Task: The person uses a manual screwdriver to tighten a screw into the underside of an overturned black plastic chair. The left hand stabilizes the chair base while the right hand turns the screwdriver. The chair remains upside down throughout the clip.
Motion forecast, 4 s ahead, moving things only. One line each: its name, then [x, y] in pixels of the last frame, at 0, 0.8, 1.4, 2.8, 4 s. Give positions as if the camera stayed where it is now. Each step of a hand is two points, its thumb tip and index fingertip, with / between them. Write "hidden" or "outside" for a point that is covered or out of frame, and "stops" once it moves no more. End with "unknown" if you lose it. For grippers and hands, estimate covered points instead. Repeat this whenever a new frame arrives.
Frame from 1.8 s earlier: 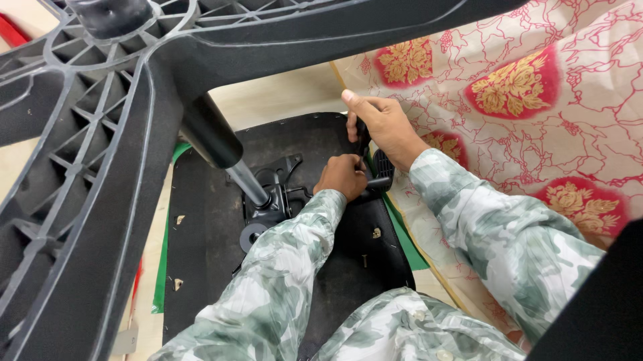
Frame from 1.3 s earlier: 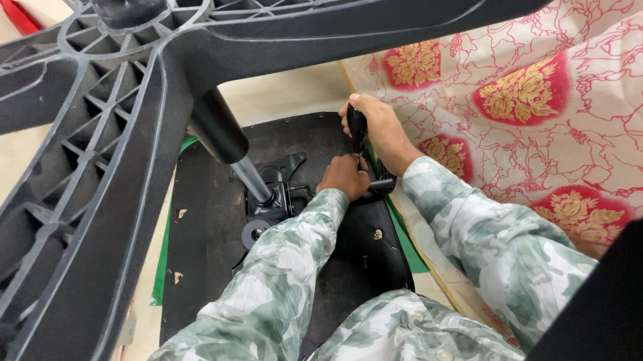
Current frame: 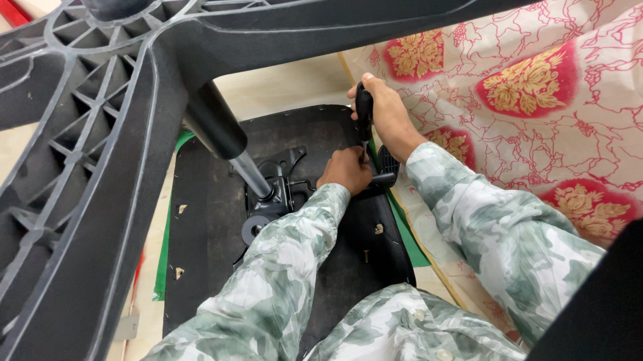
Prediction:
right hand: [370, 74]/[352, 98] [365, 91]/[353, 102] [367, 80]/[353, 93] [363, 80]/[350, 98] [365, 86]/[352, 104]

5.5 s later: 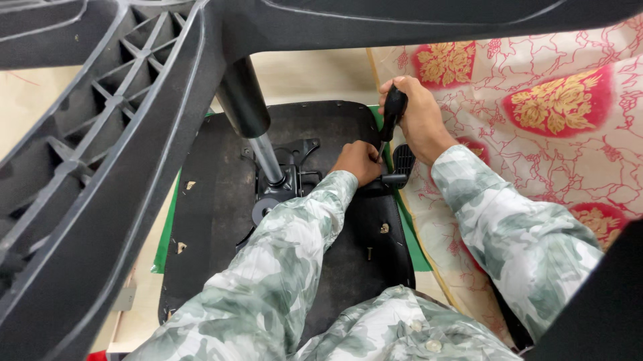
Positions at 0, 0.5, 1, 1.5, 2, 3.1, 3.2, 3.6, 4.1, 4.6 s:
right hand: [400, 78]/[384, 89] [396, 87]/[391, 97] [398, 76]/[380, 88] [380, 90]/[393, 96] [390, 75]/[387, 105] [382, 82]/[380, 95] [375, 89]/[379, 99] [376, 81]/[368, 107] [389, 76]/[373, 93] [378, 83]/[381, 98]

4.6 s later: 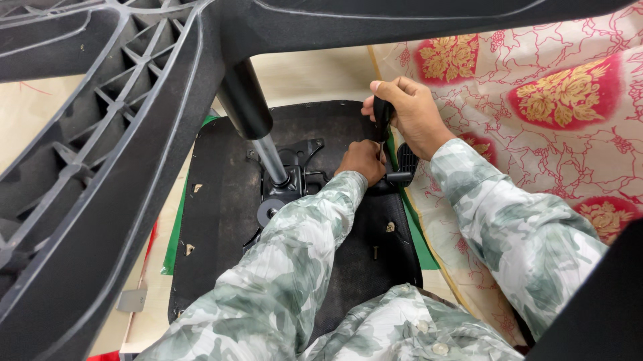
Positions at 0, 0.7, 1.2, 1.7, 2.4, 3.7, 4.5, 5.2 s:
black-handled screwdriver: [383, 119] [389, 112] [386, 118] [390, 120] [380, 122] [396, 119] [396, 124] [383, 120]
left hand: [376, 165]/[381, 162] [382, 166]/[381, 161] [381, 164]/[383, 159] [381, 166]/[382, 161] [382, 158]/[379, 156] [392, 159]/[385, 157] stops
right hand: [377, 81]/[381, 96] [402, 73]/[381, 86] [386, 85]/[387, 97] [390, 74]/[377, 97] [373, 93]/[380, 105] [396, 83]/[386, 102] [389, 72]/[385, 106] [378, 88]/[376, 102]

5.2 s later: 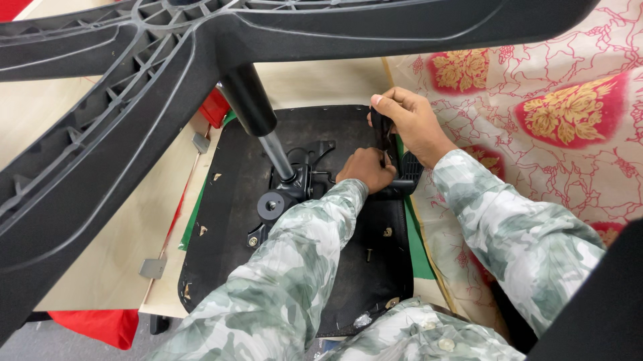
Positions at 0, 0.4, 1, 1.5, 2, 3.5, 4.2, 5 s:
black-handled screwdriver: [382, 130] [383, 134] [386, 135] [384, 131] [386, 135] [384, 137] [394, 125] [389, 130]
left hand: [389, 170]/[388, 167] [390, 170]/[387, 165] [390, 170]/[387, 167] [390, 168]/[387, 164] [392, 168]/[387, 166] [391, 169]/[385, 170] [382, 173]/[386, 165] [383, 174]/[379, 155]
right hand: [377, 99]/[376, 112] [371, 104]/[370, 106] [383, 84]/[375, 116] [378, 100]/[379, 114] [377, 98]/[369, 116] [375, 108]/[369, 111] [399, 87]/[382, 107] [384, 95]/[380, 109]

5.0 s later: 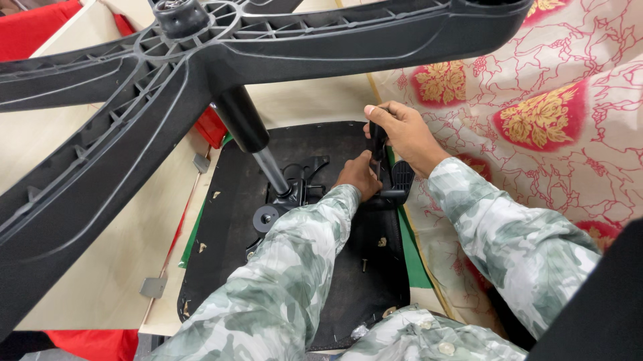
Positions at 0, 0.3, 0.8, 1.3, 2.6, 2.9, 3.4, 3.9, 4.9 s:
left hand: [378, 184]/[373, 166] [378, 185]/[374, 166] [373, 176]/[380, 171] [378, 177]/[379, 175] [376, 188]/[378, 181] [378, 187]/[381, 179] stops
right hand: [370, 109]/[369, 122] [374, 114]/[371, 123] [392, 94]/[374, 118] [356, 118]/[363, 130] [365, 112]/[375, 125] [369, 112]/[364, 124] [382, 94]/[372, 116] [369, 120]/[389, 128] [381, 108]/[379, 115]

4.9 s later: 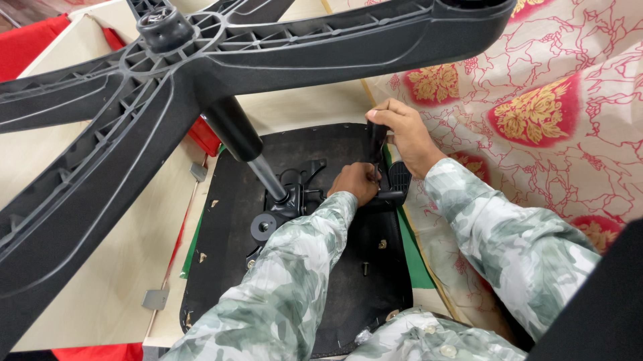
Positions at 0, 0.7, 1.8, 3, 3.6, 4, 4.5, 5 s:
black-handled screwdriver: [378, 140] [367, 153] [373, 152] [373, 152] [364, 138] [372, 150] [372, 156] [368, 150]
right hand: [374, 113]/[372, 119] [347, 121]/[342, 131] [365, 127]/[356, 141] [365, 120]/[363, 128] [364, 108]/[352, 124] [360, 121]/[372, 127] [357, 108]/[362, 140] [362, 117]/[358, 130]

